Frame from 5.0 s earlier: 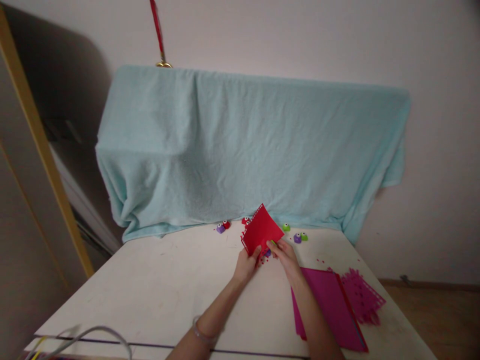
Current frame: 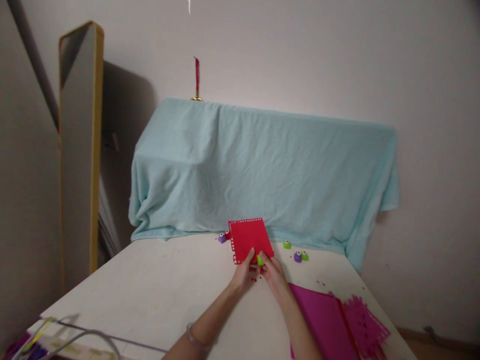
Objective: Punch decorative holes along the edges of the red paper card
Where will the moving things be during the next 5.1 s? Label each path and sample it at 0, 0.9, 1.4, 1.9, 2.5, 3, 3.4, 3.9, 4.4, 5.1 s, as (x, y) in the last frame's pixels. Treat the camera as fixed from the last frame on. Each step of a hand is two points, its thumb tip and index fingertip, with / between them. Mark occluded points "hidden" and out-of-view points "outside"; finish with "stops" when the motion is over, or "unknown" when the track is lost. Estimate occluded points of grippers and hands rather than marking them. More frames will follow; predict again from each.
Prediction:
left hand: (253, 248)/(258, 262) (257, 250)/(262, 265) (256, 250)/(260, 267) (257, 250)/(260, 264) (256, 253)/(259, 267) (256, 251)/(262, 274) (257, 251)/(264, 271) (257, 253)/(263, 272) (258, 253)/(262, 275) (259, 252)/(260, 274)
right hand: (261, 254)/(260, 259) (264, 255)/(262, 259) (262, 256)/(259, 258) (262, 255)/(260, 260) (262, 254)/(258, 264) (264, 254)/(264, 271) (265, 253)/(267, 272) (265, 253)/(268, 273) (263, 254)/(264, 274) (263, 254)/(262, 271)

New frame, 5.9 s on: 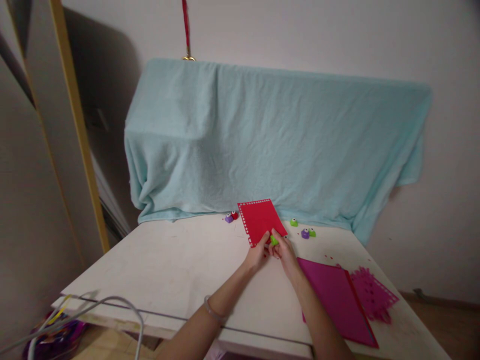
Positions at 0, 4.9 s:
red paper card: (262, 221) (249, 218)
left hand: (270, 231)/(273, 249) (259, 226)/(269, 235)

